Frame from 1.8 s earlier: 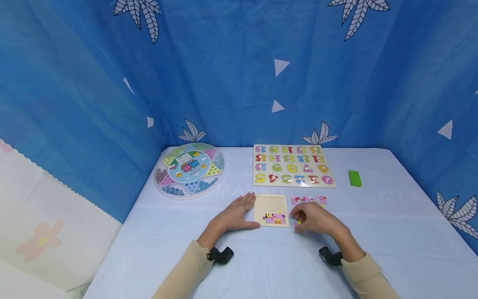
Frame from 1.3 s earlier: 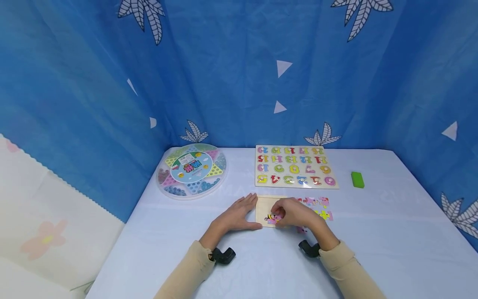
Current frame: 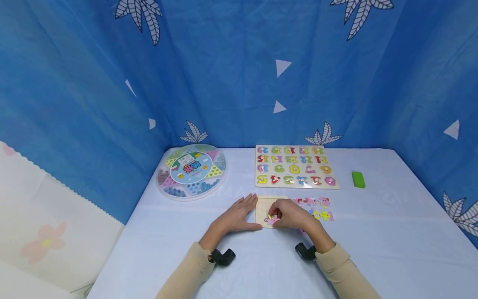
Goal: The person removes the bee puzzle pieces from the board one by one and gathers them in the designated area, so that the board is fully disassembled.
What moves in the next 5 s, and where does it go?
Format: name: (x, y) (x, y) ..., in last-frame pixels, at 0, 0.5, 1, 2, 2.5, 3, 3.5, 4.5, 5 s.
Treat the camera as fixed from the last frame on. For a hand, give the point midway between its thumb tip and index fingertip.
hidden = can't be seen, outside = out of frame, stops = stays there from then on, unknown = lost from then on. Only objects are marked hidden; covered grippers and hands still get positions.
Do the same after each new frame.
pink jigsaw piece with bee stripes: (272, 219) (273, 220) (273, 219) (304, 222) (316, 226) stops
right hand: (271, 224) (272, 224) (273, 223) (303, 228) (314, 231) (317, 234) stops

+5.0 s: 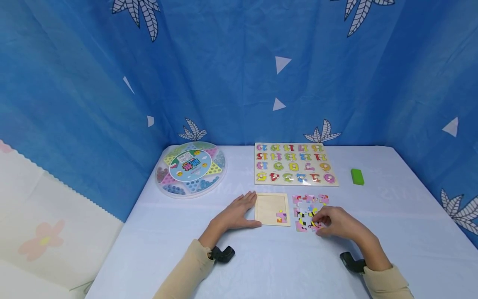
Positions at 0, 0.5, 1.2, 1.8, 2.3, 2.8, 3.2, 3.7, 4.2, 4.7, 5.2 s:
pink jigsaw piece with orange patch: (282, 218) (282, 218) (282, 217) (282, 217) (281, 216) (282, 216) (282, 216) (297, 217) (319, 219) (330, 226) hidden
right hand: (316, 232) (303, 225) (282, 221) (281, 221) (280, 221) (281, 220) (282, 221) (297, 222) (315, 226) (330, 231) unknown

